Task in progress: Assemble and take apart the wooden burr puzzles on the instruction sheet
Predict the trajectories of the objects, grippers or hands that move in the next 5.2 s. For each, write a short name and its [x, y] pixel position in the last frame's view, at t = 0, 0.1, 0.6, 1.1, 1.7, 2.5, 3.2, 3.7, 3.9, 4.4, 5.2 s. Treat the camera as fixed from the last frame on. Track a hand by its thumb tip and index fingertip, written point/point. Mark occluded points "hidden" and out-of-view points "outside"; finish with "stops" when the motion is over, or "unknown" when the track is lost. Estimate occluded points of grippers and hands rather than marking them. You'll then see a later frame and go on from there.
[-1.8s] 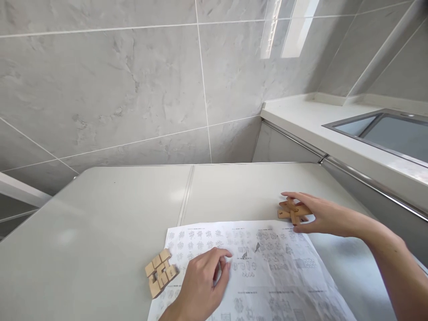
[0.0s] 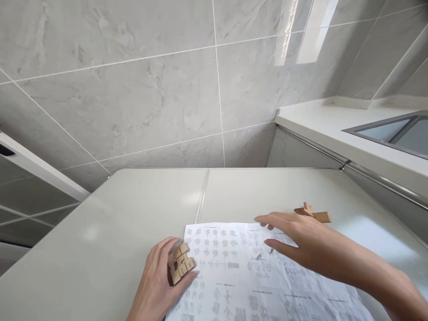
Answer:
light wooden piece with wide notch: [173, 269] [173, 269] [172, 268] [228, 261] [224, 257] [223, 247] [223, 249] [220, 247] [221, 248] [220, 246] [219, 245]
light wooden notched piece with grooved end: [181, 263] [180, 263] [180, 263] [236, 261] [231, 261] stops
light wooden notched piece with printed mark: [187, 257] [187, 257] [186, 256] [242, 258] [244, 256] [246, 239] [224, 247] [219, 243] [219, 245] stops
left hand: [189, 267]/[180, 241] [188, 270]/[178, 242] [188, 266]/[179, 245] [246, 279]/[239, 244] [233, 282]/[229, 246] [230, 264]/[222, 231] [229, 270]/[222, 233] [227, 266]/[220, 232] [227, 267]/[221, 233] [227, 262]/[219, 230] [227, 262]/[216, 229]
right hand: [269, 240]/[257, 229] [268, 240]/[256, 230] [269, 241]/[260, 237] [267, 246]/[256, 236] [261, 274]/[261, 275] [262, 252]/[257, 257] [242, 249]/[229, 248] [241, 239]/[228, 246] [237, 245]/[224, 248] [229, 248]/[222, 251] [227, 248]/[225, 252]

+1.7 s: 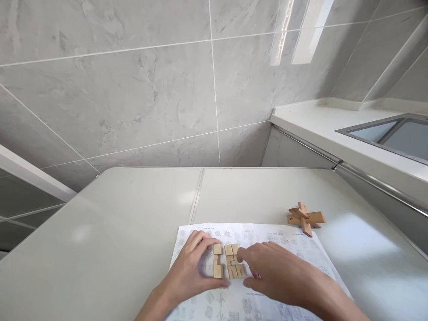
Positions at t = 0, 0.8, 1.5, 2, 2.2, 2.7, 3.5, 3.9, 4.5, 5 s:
light wooden piece with wide notch: [218, 260] [217, 250] [216, 252] [212, 249] [213, 250] [212, 248] [211, 247] [209, 246] stops
light wooden notched piece with printed mark: [238, 259] [240, 242] [216, 250] [212, 245] [211, 247] [210, 251] [210, 250] [206, 249] stops
left hand: [227, 287]/[224, 249] [224, 269]/[217, 233] [223, 275]/[216, 236] [221, 271]/[215, 235] [221, 272]/[215, 235] [221, 267]/[213, 233] [221, 267]/[210, 231] [218, 264]/[209, 232] [207, 241]/[212, 229] [207, 243]/[213, 229]
right hand: [256, 278]/[256, 280] [257, 256]/[252, 261] [236, 253]/[224, 251] [235, 243]/[222, 250] [231, 249]/[217, 253] [223, 252]/[216, 256] [222, 252]/[219, 257] [218, 248]/[212, 253] [213, 253]/[217, 260] [214, 251]/[220, 263]

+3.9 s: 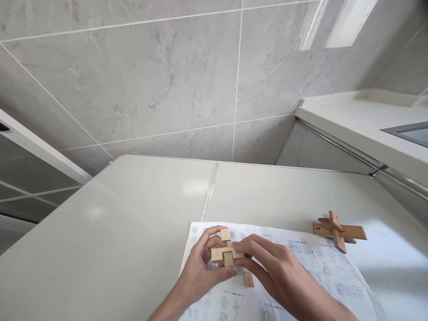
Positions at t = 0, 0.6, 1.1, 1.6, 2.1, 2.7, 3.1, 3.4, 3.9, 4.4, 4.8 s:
left hand: [238, 269]/[225, 230] [226, 243]/[228, 228] [226, 245]/[230, 228] [226, 245]/[230, 230] [225, 246]/[228, 229] [237, 266]/[228, 229] [238, 267]/[227, 229] [238, 266]/[228, 229] [237, 271]/[228, 233] [238, 268]/[227, 229] [237, 267]/[227, 229]
right hand: [241, 254]/[232, 257] [232, 256]/[236, 264] [233, 254]/[241, 268] [234, 254]/[244, 268] [233, 256]/[244, 268] [233, 252]/[241, 267] [233, 251]/[242, 268] [234, 251]/[241, 266] [233, 250]/[242, 266] [234, 248]/[243, 265] [234, 253]/[241, 266]

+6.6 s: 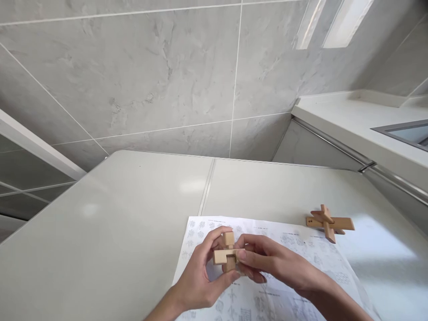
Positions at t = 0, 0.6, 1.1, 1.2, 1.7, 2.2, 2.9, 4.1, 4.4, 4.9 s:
light wooden piece with wide notch: [230, 250] [232, 249] [234, 248] [233, 247] [229, 244] [231, 242] [231, 245] [236, 246] [239, 251] [247, 238]
light wooden notched piece with printed mark: [229, 255] [229, 254] [230, 253] [230, 252] [228, 248] [228, 249] [226, 250] [229, 251] [228, 255] [230, 241]
left hand: [238, 272]/[232, 231] [235, 270]/[233, 231] [240, 272]/[233, 231] [241, 271]/[232, 230] [237, 262]/[226, 225] [236, 262]/[226, 225] [224, 241]/[230, 224] [227, 245]/[231, 223] [229, 250]/[228, 229] [233, 244]/[234, 252]
right hand: [234, 250]/[245, 266] [235, 250]/[247, 267] [236, 250]/[249, 267] [236, 249]/[246, 265] [231, 247]/[238, 261] [231, 247]/[236, 260] [229, 250]/[235, 263] [231, 252]/[235, 262] [230, 264]/[238, 269] [236, 250]/[241, 259]

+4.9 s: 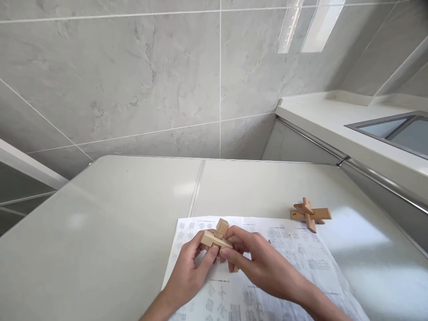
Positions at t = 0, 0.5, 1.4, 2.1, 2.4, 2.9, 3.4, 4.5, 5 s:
light wooden piece with wide notch: [219, 235] [220, 237] [213, 238] [214, 228] stops
light wooden notched piece with grooved end: [233, 266] [233, 266] [233, 266] [228, 255] [221, 253] [220, 255] [220, 258] [219, 254] [218, 254]
light wooden notched piece with printed mark: [217, 242] [218, 242] [236, 227] [232, 232] [220, 247] [219, 248] [218, 247] stops
left hand: [219, 244]/[221, 252] [221, 245]/[221, 256] [214, 245]/[218, 229] [230, 267]/[228, 233] [228, 266]/[220, 234] [230, 271]/[220, 236] stops
right hand: [221, 249]/[227, 258] [219, 247]/[228, 264] [241, 234]/[247, 252] [240, 229]/[232, 242] [228, 245]/[223, 246] [226, 246]/[224, 248] [226, 244]/[224, 249] stops

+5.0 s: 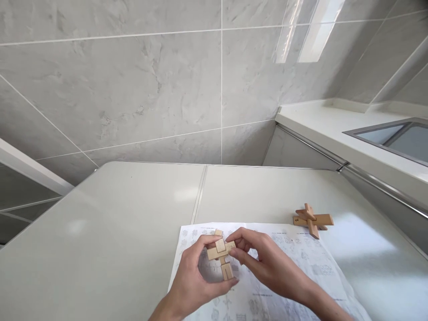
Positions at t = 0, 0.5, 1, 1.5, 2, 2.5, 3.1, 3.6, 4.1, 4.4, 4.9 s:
light wooden piece with wide notch: [218, 235] [218, 235] [218, 235] [218, 235] [218, 238] [223, 237] [234, 258] [235, 265] [239, 265] [241, 270] [243, 273]
light wooden notched piece with grooved end: [224, 259] [223, 257] [223, 259] [220, 252] [206, 239] [206, 240] [218, 253] [225, 262] [230, 267] [232, 274] [236, 279]
light wooden notched piece with printed mark: [221, 251] [220, 247] [219, 250] [217, 245] [202, 233] [204, 233] [216, 246] [224, 254] [228, 260] [231, 266] [234, 269]
left hand: [235, 279]/[224, 244] [233, 275]/[223, 240] [231, 276]/[222, 242] [229, 267]/[217, 237] [216, 248]/[202, 226] [217, 251]/[204, 227] [226, 267]/[217, 236] [232, 277]/[227, 245] [232, 286]/[233, 251] [235, 302]/[238, 255] [241, 313]/[244, 259]
right hand: [229, 248]/[227, 253] [228, 246]/[224, 248] [228, 248]/[224, 249] [229, 242]/[223, 238] [221, 266]/[215, 247] [225, 242]/[226, 245] [236, 276]/[225, 242] [240, 281]/[223, 253] [237, 283]/[225, 263] [241, 291]/[237, 280] [236, 291]/[230, 265]

